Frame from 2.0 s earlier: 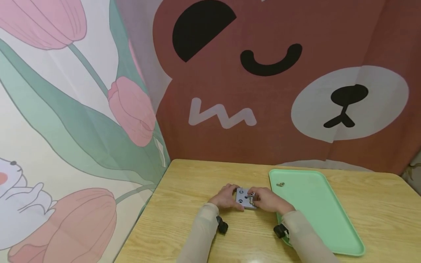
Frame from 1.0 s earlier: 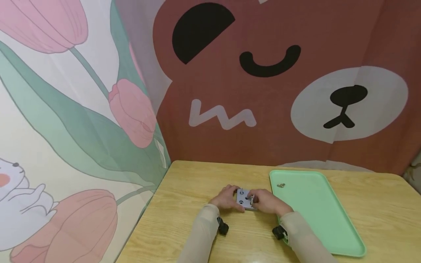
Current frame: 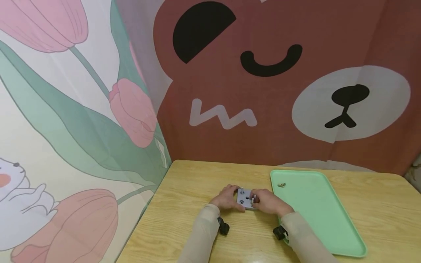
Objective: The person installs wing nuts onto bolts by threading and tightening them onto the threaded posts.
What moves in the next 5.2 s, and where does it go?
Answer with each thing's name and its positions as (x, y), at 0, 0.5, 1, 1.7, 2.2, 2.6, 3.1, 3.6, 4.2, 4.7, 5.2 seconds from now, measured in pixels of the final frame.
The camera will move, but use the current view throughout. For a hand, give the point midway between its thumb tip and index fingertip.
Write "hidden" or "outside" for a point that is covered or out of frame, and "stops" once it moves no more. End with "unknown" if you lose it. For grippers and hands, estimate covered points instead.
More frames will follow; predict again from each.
metal wing nut: (253, 199) (253, 199) (252, 200) (253, 200) (252, 200) (251, 202) (251, 202) (249, 202) (249, 202) (245, 202) (242, 202)
right hand: (252, 203) (253, 204) (253, 204) (253, 204) (253, 205) (255, 206) (271, 197) (286, 194) (287, 186) (284, 188) (284, 189)

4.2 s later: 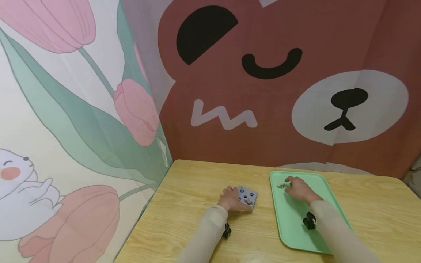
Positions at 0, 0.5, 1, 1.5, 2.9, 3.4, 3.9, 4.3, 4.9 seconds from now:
metal wing nut: (248, 202) (244, 201) (241, 202) (239, 203) stops
metal wing nut: (281, 186) (281, 186) (281, 186) (280, 187) (281, 188) (282, 188) (277, 190) (265, 187) (254, 189)
right hand: (286, 187) (283, 189) (283, 190) (282, 190) (283, 190) (284, 190) (279, 193) (268, 189) (255, 190)

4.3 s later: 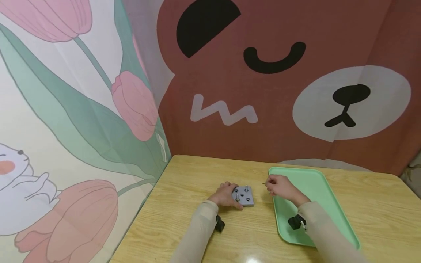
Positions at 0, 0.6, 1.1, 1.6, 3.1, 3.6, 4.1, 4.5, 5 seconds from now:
metal wing nut: (265, 183) (254, 185) (249, 184) (247, 185) stops
right hand: (268, 185) (255, 187) (250, 184) (247, 185) stops

